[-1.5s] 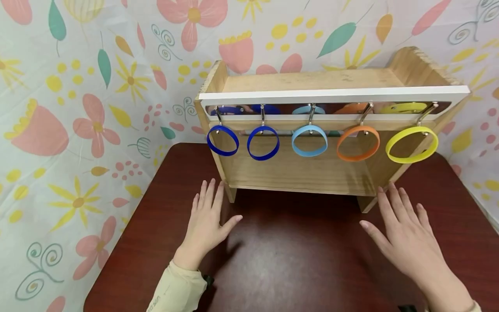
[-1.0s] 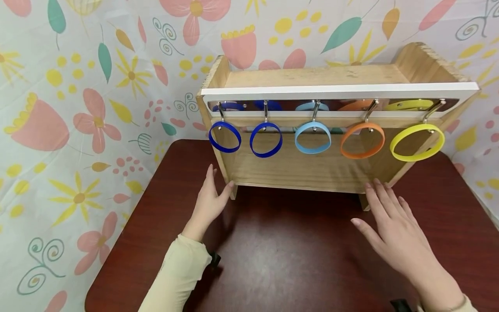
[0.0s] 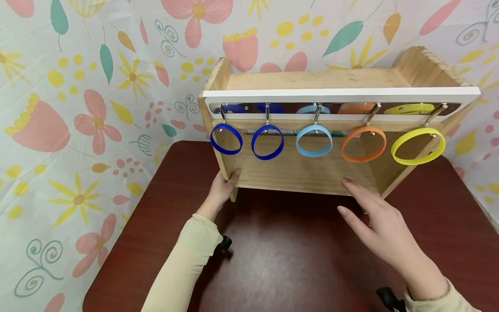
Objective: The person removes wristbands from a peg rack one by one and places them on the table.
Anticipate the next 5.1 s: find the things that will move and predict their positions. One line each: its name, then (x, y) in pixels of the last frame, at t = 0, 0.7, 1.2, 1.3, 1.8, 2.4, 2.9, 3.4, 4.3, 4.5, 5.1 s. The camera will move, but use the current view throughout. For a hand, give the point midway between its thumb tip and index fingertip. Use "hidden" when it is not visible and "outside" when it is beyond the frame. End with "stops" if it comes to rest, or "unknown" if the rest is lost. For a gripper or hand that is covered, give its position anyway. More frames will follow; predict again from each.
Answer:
right hand: (349, 196) (316, 188) (287, 180) (281, 179) (261, 170) (255, 158) (250, 153) (244, 152) (239, 152) (240, 151) (244, 153)

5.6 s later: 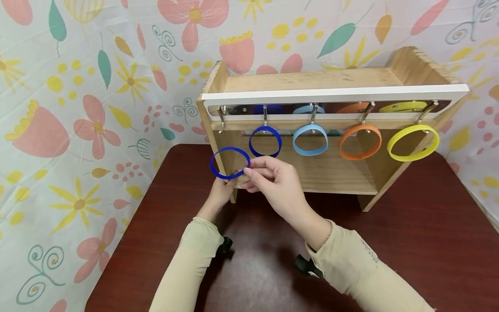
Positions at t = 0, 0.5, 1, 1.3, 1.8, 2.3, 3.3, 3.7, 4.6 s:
dark blue wristband: (230, 163) (247, 180) (257, 194) (256, 205) (252, 214) (250, 217) stops
right hand: (254, 170) (268, 187) (276, 201) (274, 210) (270, 219) (267, 220) (270, 221) (271, 219) (279, 194)

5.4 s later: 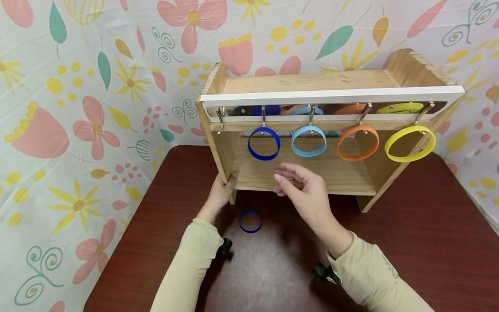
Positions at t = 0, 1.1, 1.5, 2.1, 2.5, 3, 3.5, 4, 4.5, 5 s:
dark blue wristband: (264, 144) (262, 144) (263, 144) (262, 144) (264, 144) (266, 143) (264, 147) (268, 153) (270, 162) (270, 171)
right hand: (284, 172) (278, 161) (278, 161) (276, 162) (281, 159) (285, 158) (286, 157) (288, 163) (291, 171) (291, 179)

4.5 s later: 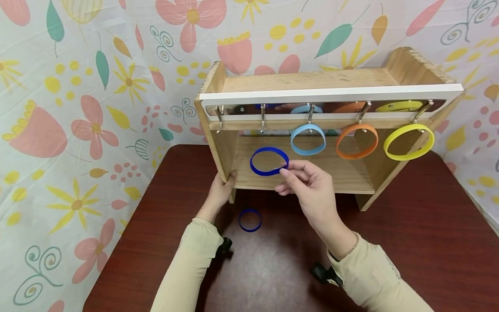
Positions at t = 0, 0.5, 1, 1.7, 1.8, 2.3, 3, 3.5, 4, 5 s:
dark blue wristband: (270, 161) (270, 170) (272, 178) (277, 193) (277, 195) (278, 203) (276, 215) (276, 220) stops
right hand: (290, 170) (290, 178) (292, 186) (295, 199) (295, 201) (295, 209) (294, 218) (293, 222) (294, 224) (297, 220)

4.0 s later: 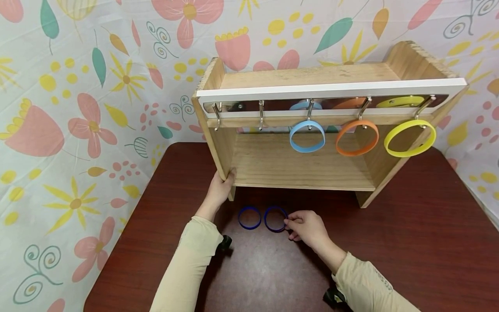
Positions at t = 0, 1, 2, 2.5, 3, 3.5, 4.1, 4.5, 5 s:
right hand: (294, 222) (297, 218) (305, 201) (312, 191) (318, 178) (321, 167) (321, 158) stops

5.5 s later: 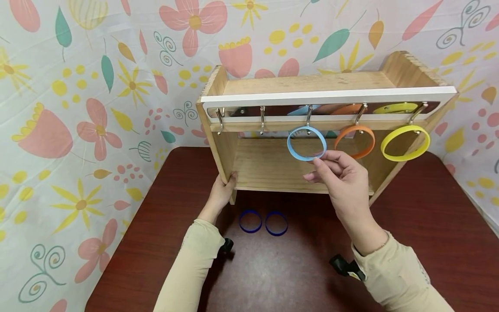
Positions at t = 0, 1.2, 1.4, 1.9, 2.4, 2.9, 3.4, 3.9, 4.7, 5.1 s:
light blue wristband: (306, 143) (310, 144) (309, 148) (309, 158) (311, 164) (312, 172) (313, 180) (310, 189) (310, 200) (311, 206)
right hand: (323, 161) (329, 160) (330, 160) (331, 170) (334, 175) (334, 183) (334, 189) (331, 197) (331, 207) (331, 212)

